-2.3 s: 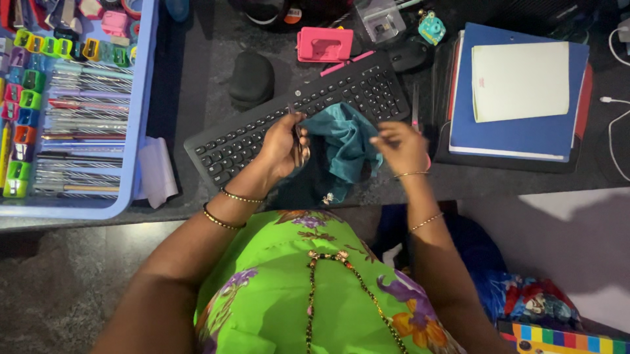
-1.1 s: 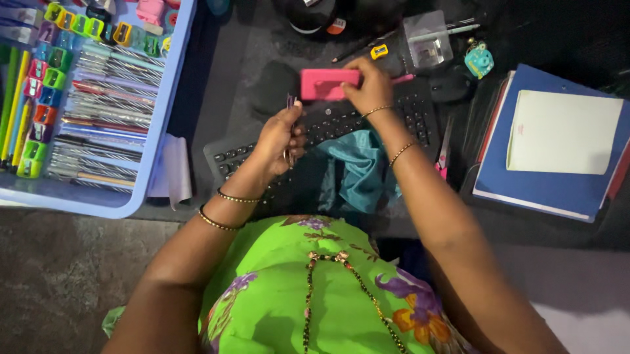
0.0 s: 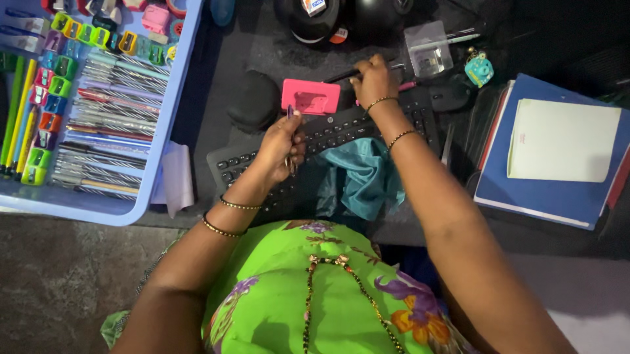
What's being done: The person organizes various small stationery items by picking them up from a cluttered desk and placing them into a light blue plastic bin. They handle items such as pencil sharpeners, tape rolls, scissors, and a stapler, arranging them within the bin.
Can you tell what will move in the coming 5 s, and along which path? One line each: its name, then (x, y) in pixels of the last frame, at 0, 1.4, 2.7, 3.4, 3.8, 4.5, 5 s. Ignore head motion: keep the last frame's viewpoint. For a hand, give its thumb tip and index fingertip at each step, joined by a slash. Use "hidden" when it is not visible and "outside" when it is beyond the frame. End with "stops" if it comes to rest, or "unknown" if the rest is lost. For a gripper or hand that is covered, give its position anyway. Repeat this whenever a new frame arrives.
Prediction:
bunch of small scissors and purple seam ripper: (291, 140) (268, 192) hidden hidden hidden hidden outside
left hand: (296, 113)/(301, 125) (283, 133)/(298, 123) (121, 200)/(122, 152) outside outside outside outside
right hand: (353, 80)/(356, 69) (300, 159)/(292, 141) (163, 209)/(147, 185) (9, 131)/outside outside outside outside

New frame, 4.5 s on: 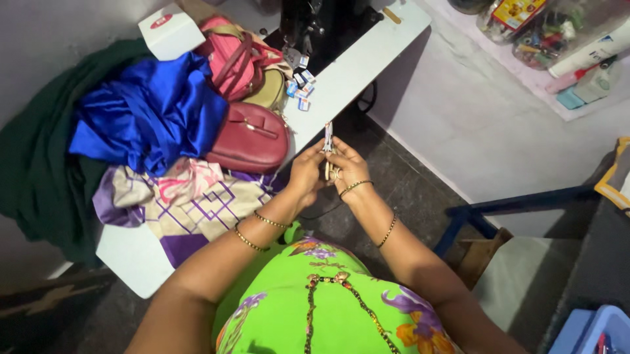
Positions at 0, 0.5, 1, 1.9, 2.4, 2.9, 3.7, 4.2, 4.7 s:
bunch of small scissors and purple seam ripper: (329, 149) (302, 116) (299, 81) (296, 69) (296, 69) (296, 69) hidden hidden hidden
left hand: (324, 150)/(332, 137) (309, 132)/(312, 128) (302, 116)/(302, 107) (298, 126)/(291, 107) (321, 150)/(326, 137) (366, 185)/(374, 181) (565, 315)/(581, 315) outside outside
right hand: (330, 156)/(331, 140) (312, 131)/(314, 118) (305, 113)/(305, 95) (311, 120)/(313, 92) (332, 147)/(332, 132) (379, 192)/(380, 181) (583, 332)/(589, 318) outside outside

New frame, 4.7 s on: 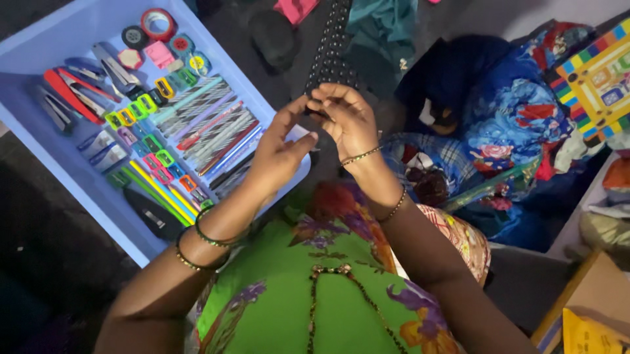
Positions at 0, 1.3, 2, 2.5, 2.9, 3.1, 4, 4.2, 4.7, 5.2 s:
teal cloth: (382, 34) (319, 135) (249, 129) (256, 128) (259, 109) (235, 124) (227, 130) (225, 122) (250, 117) (252, 120)
black rounded case: (274, 39) (191, 101) (230, 113) (248, 139) (257, 143) (246, 156) (218, 144) (239, 154) (235, 135) (237, 140)
left hand: (314, 142)/(305, 104) (223, 113)/(179, 73) (234, 128)/(227, 94) (238, 136)/(232, 112) (248, 136)/(241, 114) (220, 139)/(237, 132) (194, 138)/(207, 120) (201, 139)/(216, 116) (203, 130)/(206, 113) (246, 136)/(237, 113)
right hand: (329, 105)/(325, 91) (300, 138)/(307, 97) (269, 146)/(251, 128) (268, 145)/(252, 120) (266, 126)/(250, 103) (256, 138)/(238, 113) (245, 168)/(221, 143) (250, 140)/(227, 115) (255, 142)/(249, 117) (275, 144)/(263, 140)

